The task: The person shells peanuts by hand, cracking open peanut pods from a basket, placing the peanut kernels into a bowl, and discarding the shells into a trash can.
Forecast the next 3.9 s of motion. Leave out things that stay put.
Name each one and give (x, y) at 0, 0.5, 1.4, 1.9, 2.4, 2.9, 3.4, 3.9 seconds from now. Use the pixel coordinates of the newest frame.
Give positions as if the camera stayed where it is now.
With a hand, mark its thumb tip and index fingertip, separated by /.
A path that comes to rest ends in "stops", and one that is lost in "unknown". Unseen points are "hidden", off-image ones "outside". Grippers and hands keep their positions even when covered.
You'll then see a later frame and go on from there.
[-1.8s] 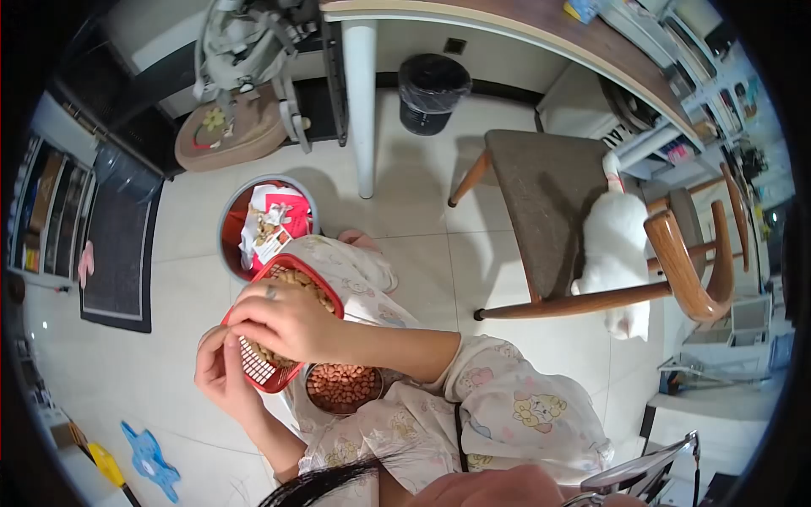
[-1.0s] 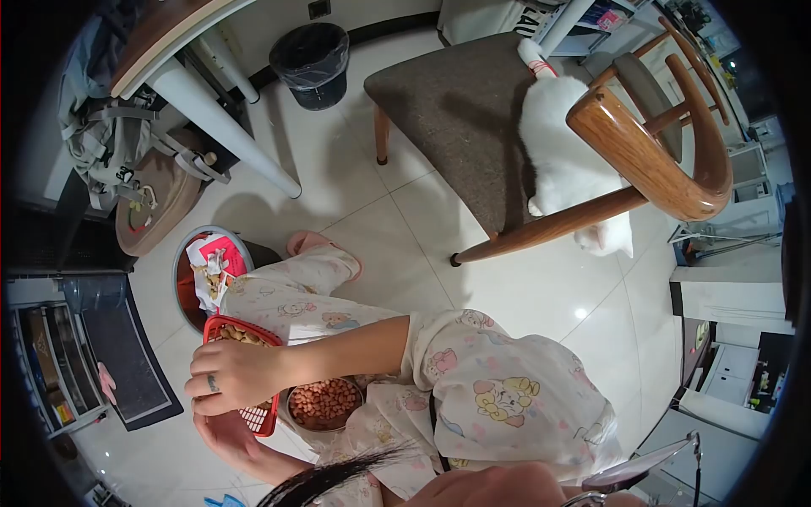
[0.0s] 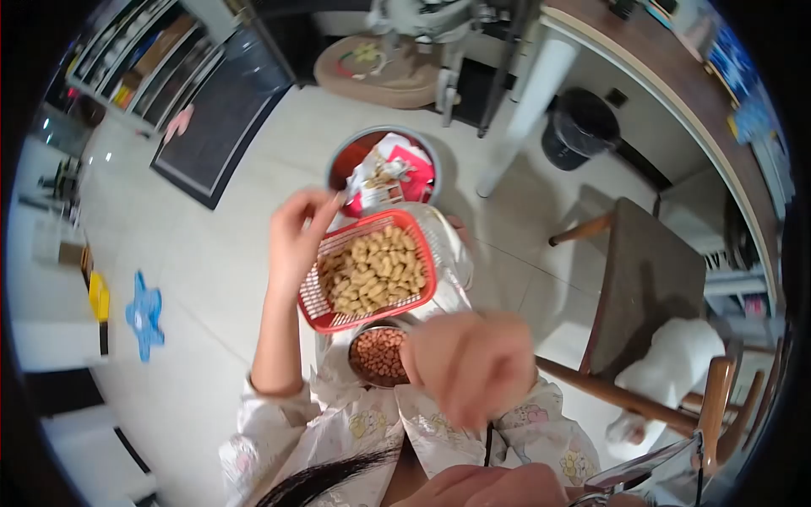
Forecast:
left hand: (335, 203)/(333, 205) (363, 186)/(361, 171) (358, 218)/(361, 204) (360, 219)/(363, 208) (358, 220)/(363, 212) (358, 218)/(361, 210) (350, 221)/(355, 212) (277, 286)/(276, 274)
right hand: (457, 420)/(456, 415) (498, 387)/(475, 372) (672, 307)/(668, 312) (679, 318)/(674, 319) (689, 326)/(677, 321) (684, 321)/(676, 316) (677, 298)/(663, 292) (466, 289)/(461, 287)

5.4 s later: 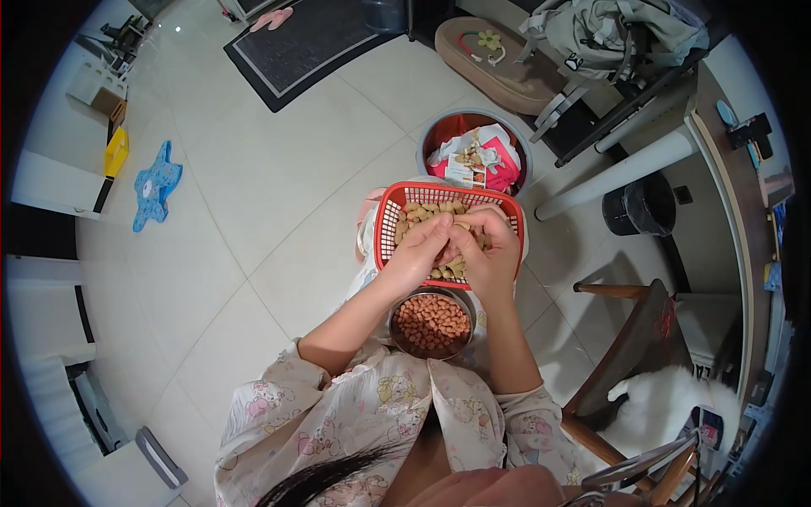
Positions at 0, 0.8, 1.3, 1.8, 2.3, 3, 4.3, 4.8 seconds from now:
peanut pod: (461, 224) (456, 210) (455, 208) (448, 208) hidden hidden hidden hidden
left hand: (444, 215)/(461, 240) (450, 214)/(466, 230) (449, 211)/(467, 228) (439, 197)/(450, 223) (452, 212)/(461, 223) (440, 212)/(448, 215) (451, 217)/(470, 222) (442, 215)/(457, 212)
right hand: (449, 230)/(457, 222) (458, 218)/(462, 211) (460, 218)/(463, 212) (463, 228)/(462, 205) (464, 237)/(455, 221) (471, 241)/(475, 227) (457, 212)/(460, 207) (449, 213)/(455, 209)

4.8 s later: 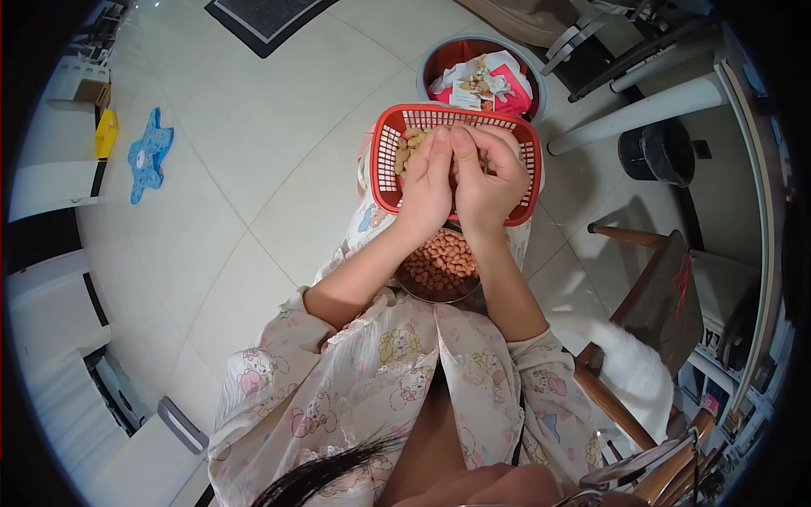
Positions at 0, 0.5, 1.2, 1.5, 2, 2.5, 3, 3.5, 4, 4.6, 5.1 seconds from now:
peanut pod: hidden hidden hidden hidden (452, 132) (481, 153) (486, 150) (473, 133) (466, 137) (449, 138) hidden
left hand: (445, 135)/(464, 133) (449, 131)/(463, 149) (416, 115)/(439, 133) (440, 127)/(453, 135) (445, 139)/(450, 130) (468, 150)/(469, 163) (462, 141)/(474, 157) (458, 135)/(472, 149) (453, 133)/(480, 152) (435, 114)/(458, 156) (415, 116)/(438, 132)
right hand: (453, 133)/(461, 129) (468, 147)/(472, 129) (506, 89)/(515, 81) (471, 137)/(476, 128) (464, 139)/(472, 128) (470, 161)/(484, 149) (469, 153)/(483, 150) (471, 137)/(476, 129) (470, 141)/(473, 132) (466, 149)/(453, 128) (501, 98)/(507, 82)

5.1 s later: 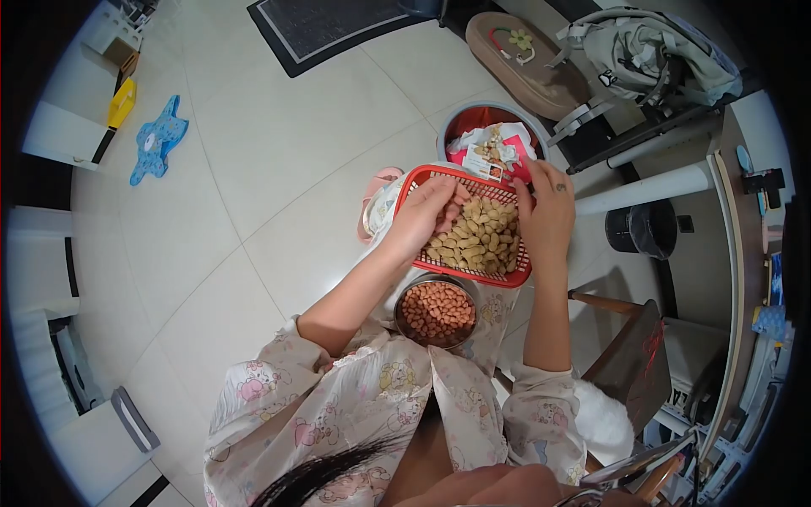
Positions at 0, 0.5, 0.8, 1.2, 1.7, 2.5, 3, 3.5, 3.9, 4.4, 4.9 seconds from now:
peanut pod: hidden hidden hidden hidden (492, 225) (408, 311) (461, 273) (499, 216) (499, 209) (486, 191) (488, 197)
left hand: (448, 181)/(464, 199) (451, 189)/(462, 198) (459, 205)/(460, 193) (475, 207)/(463, 200) (485, 215)/(497, 215) (426, 184)/(444, 189) (456, 209)/(474, 212) (481, 211)/(488, 217) (482, 206)/(494, 213) (484, 200)/(498, 210) (473, 191)/(488, 197)
right hand: (522, 178)/(529, 165) (470, 206)/(477, 202) (524, 159)/(528, 150) (506, 192)/(510, 179) (499, 210)/(496, 195) (443, 305)/(440, 298) (461, 281)/(465, 268) (483, 215)/(494, 210) (493, 209)/(498, 212) (492, 200)/(492, 195) (493, 206)/(493, 192)

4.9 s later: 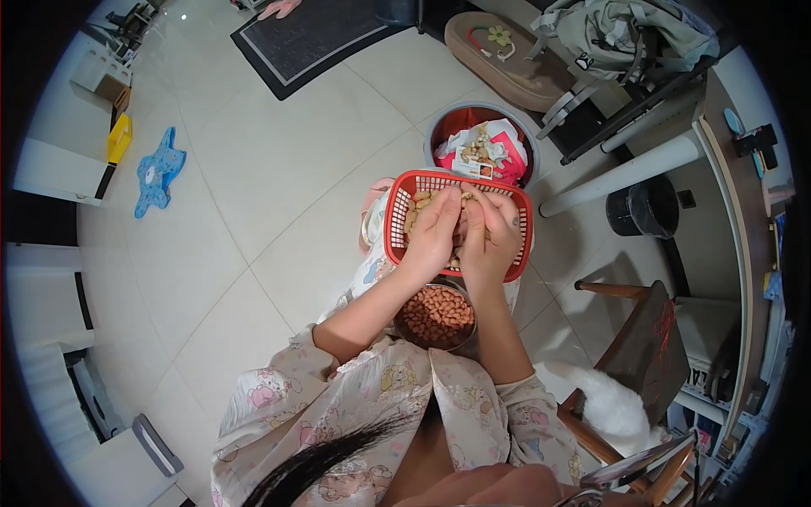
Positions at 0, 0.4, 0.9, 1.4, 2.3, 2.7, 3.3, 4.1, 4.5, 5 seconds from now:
peanut pod: hidden hidden hidden hidden hidden hidden (466, 194) (490, 167) hidden hidden
left hand: (450, 192)/(467, 196) (458, 191)/(471, 205) (435, 189)/(450, 176) (446, 187)/(450, 198) (465, 201)/(469, 214) (459, 192)/(468, 209) (451, 185)/(457, 209) (445, 182)/(476, 210) (432, 177)/(476, 192) (435, 185)/(469, 197)
right hand: (471, 204)/(470, 190) (474, 199)/(473, 183) (503, 164)/(511, 151) (473, 206)/(473, 199) (469, 204)/(471, 204) (471, 199)/(474, 199) (473, 198)/(469, 194) (490, 181)/(495, 171) (486, 185)/(489, 175) (470, 213)/(472, 209)

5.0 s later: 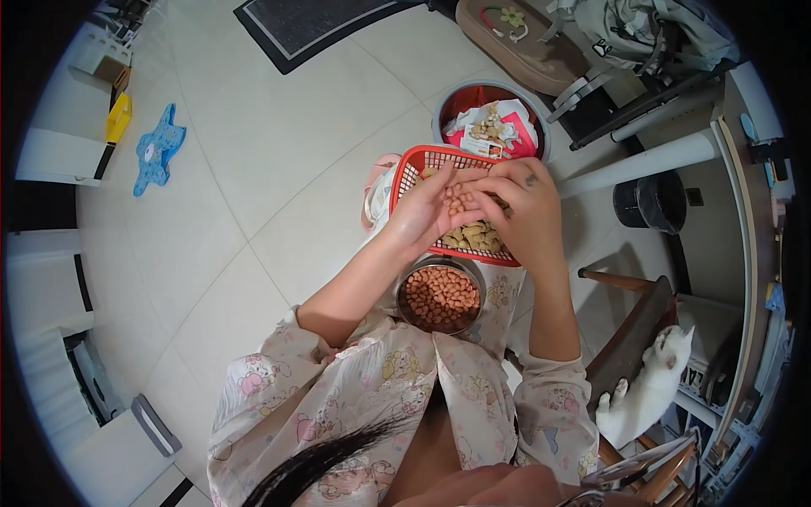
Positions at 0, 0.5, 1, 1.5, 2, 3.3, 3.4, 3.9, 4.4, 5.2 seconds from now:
peanut pod: hidden hidden hidden hidden hidden (501, 133) (502, 133) (495, 146) (495, 157) hidden
left hand: (446, 161)/(483, 175) (455, 292)/(468, 301) (452, 293)/(466, 289) (497, 85)/(487, 84) (496, 119)/(488, 100) (498, 140)/(504, 158) (499, 141)/(502, 155) (484, 133)/(497, 163) (483, 139)/(496, 166) (450, 132)/(505, 152)
right hand: (484, 192)/(486, 188) (533, 455)/(524, 446) (477, 255)/(479, 236) (463, 223)/(467, 213) (473, 211)/(480, 200) (509, 143)/(507, 141) (507, 144)/(505, 142) (507, 148)/(496, 147) (498, 167)/(501, 147) (529, 119)/(534, 110)

